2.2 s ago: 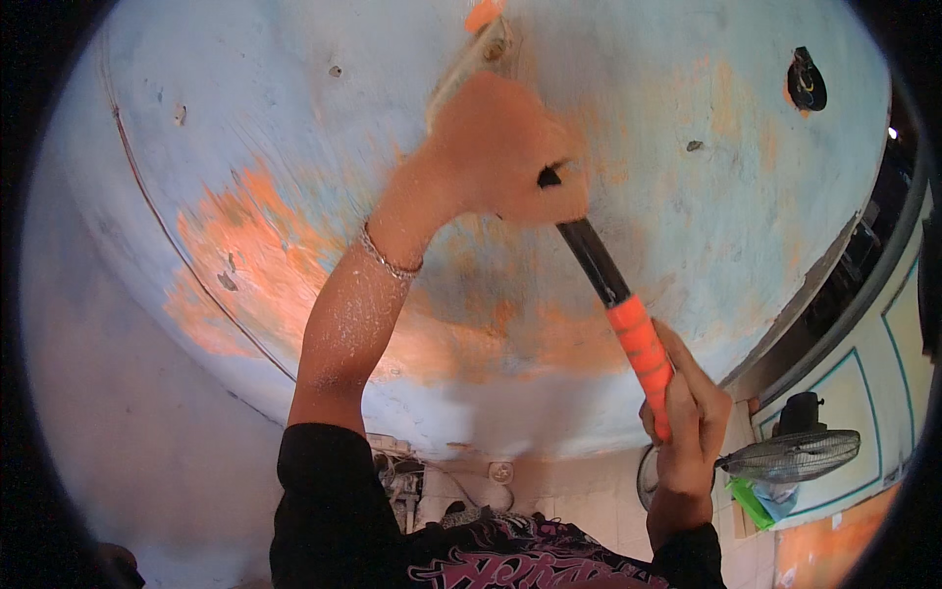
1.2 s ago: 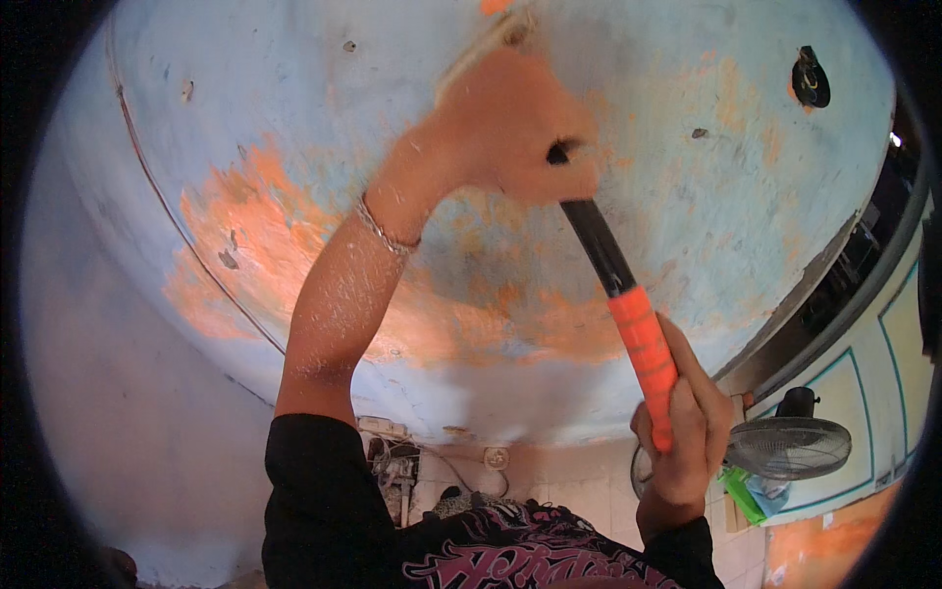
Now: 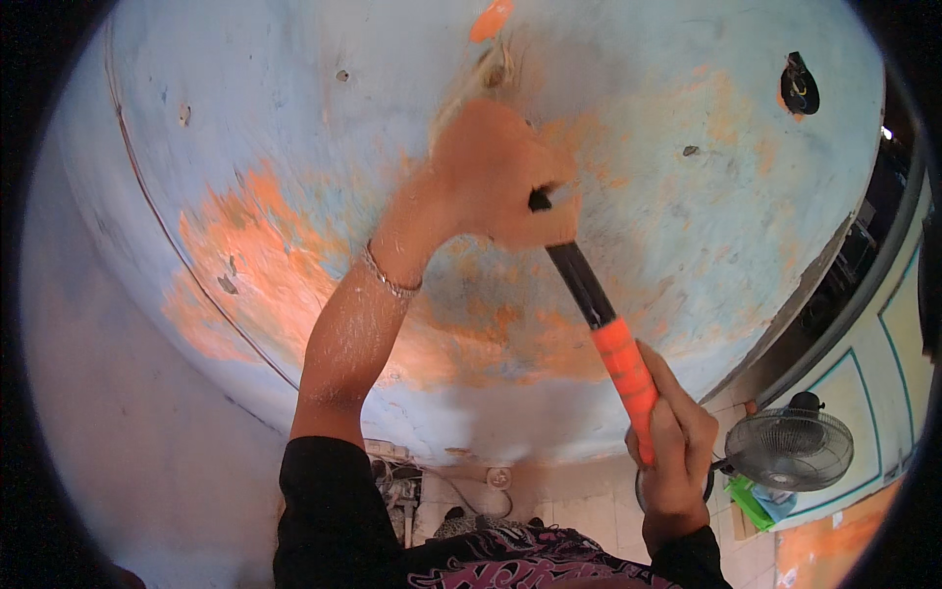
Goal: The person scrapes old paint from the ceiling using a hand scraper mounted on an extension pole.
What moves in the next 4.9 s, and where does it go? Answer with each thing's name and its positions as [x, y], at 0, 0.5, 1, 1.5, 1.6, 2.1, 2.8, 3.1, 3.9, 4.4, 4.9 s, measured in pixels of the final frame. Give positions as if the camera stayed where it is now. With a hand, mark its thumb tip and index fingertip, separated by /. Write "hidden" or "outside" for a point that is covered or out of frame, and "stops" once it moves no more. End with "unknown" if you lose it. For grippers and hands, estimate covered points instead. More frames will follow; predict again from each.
long paint scraper with black shaft and orange grip: [568, 262] [580, 289] [555, 260] [555, 281] [568, 258] [579, 267] [554, 274] [555, 281] [554, 317] [541, 325] [555, 343]
left hand: [568, 209]/[528, 197] [565, 228]/[534, 221] [551, 216]/[510, 201] [553, 232]/[513, 213] [561, 218]/[517, 200] [570, 213]/[527, 191] [546, 224]/[507, 206] [542, 232]/[504, 214] [542, 269]/[504, 256] [538, 283]/[499, 272] [549, 302]/[515, 294]
right hand: [662, 405]/[643, 352] [659, 412]/[640, 366] [645, 413]/[631, 362] [650, 420]/[632, 366] [656, 416]/[639, 359] [660, 409]/[643, 355] [637, 414]/[621, 364] [635, 417]/[618, 368] [626, 442]/[611, 401] [619, 450]/[607, 409] [632, 458]/[621, 420]

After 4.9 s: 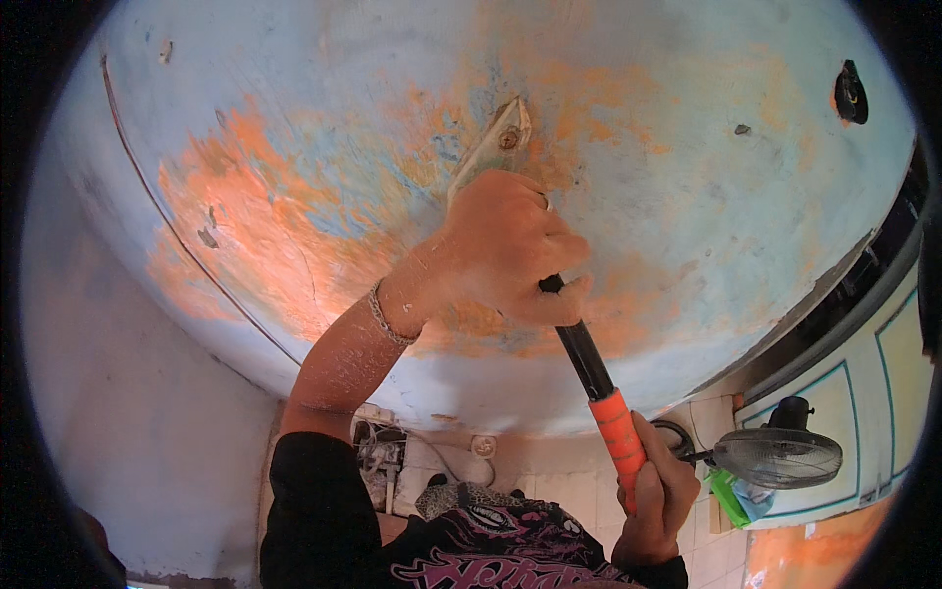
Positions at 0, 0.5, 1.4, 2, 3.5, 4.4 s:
long paint scraper with black shaft and orange grip: [570, 327] [501, 242] [548, 312] [561, 337] [522, 306] [496, 276]
left hand: [566, 278]/[526, 266] [496, 172]/[453, 165] [550, 258]/[505, 252] [559, 280]/[525, 273] [507, 243]/[473, 237] [489, 222]/[457, 216]
right hand: [646, 464]/[633, 417] [634, 405]/[611, 351] [641, 469]/[631, 416] [635, 467]/[625, 422] [618, 458]/[609, 409] [603, 426]/[592, 380]

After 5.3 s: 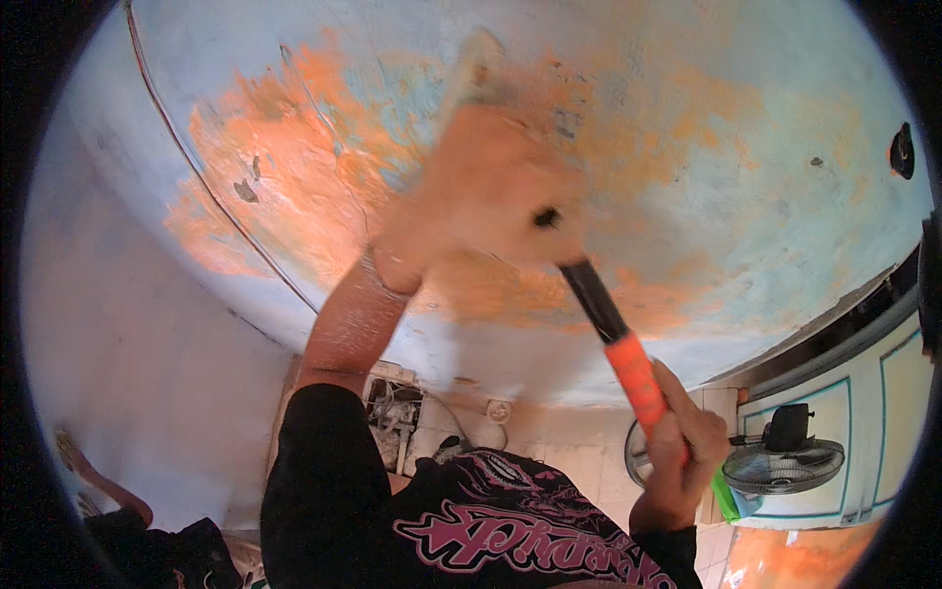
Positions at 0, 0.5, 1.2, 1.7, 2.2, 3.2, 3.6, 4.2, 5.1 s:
long paint scraper with black shaft and orange grip: [575, 269] [710, 216] [728, 223] [726, 227] [724, 244] [663, 321] [674, 309] [700, 305] [755, 290]
left hand: [576, 211]/[539, 205] [713, 153]/[673, 121] [737, 168]/[688, 132] [732, 168]/[686, 130] [729, 186]/[688, 157] [677, 272]/[655, 248] [686, 244]/[668, 225] [705, 245]/[705, 223] [751, 213]/[753, 188]
right hand: [667, 421]/[661, 370] [757, 390]/[730, 345] [781, 391]/[742, 349] [786, 383]/[746, 341] [775, 391]/[742, 350] [686, 423]/[654, 390] [665, 417]/[649, 381] [699, 419]/[653, 375] [762, 381]/[727, 347]

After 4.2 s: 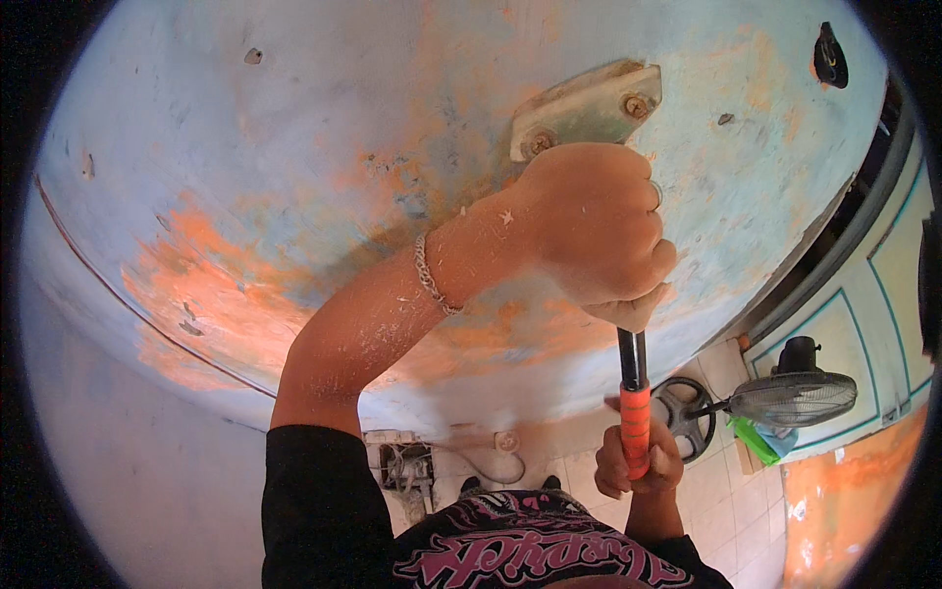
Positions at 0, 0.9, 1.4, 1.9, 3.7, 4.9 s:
long paint scraper with black shaft and orange grip: [630, 333] [689, 300] [691, 287] [688, 224] [663, 300] [649, 291]
left hand: [617, 270]/[606, 251] [659, 219]/[650, 195] [685, 202]/[656, 183] [688, 147]/[648, 127] [662, 227]/[637, 200] [659, 232]/[615, 202]
right hand: [662, 444]/[607, 407] [724, 390]/[682, 356] [739, 381]/[683, 352] [747, 351]/[697, 311] [705, 415]/[665, 363] [696, 390]/[651, 352]

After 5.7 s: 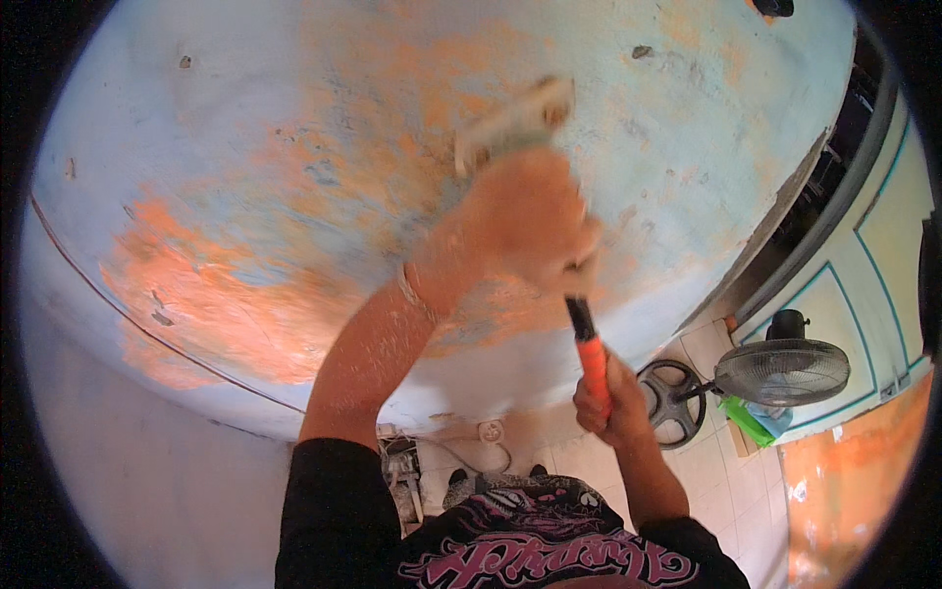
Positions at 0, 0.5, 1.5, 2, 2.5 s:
long paint scraper with black shaft and orange grip: [574, 300] [596, 348] [615, 305] [616, 263] [611, 241]
left hand: [571, 259]/[544, 242] [600, 329]/[584, 316] [623, 259]/[599, 237] [626, 222]/[575, 194] [611, 192]/[557, 176]
right hand: [615, 365]/[580, 353] [624, 388]/[597, 392] [626, 378]/[624, 348] [643, 382]/[647, 324] [672, 359]/[649, 309]

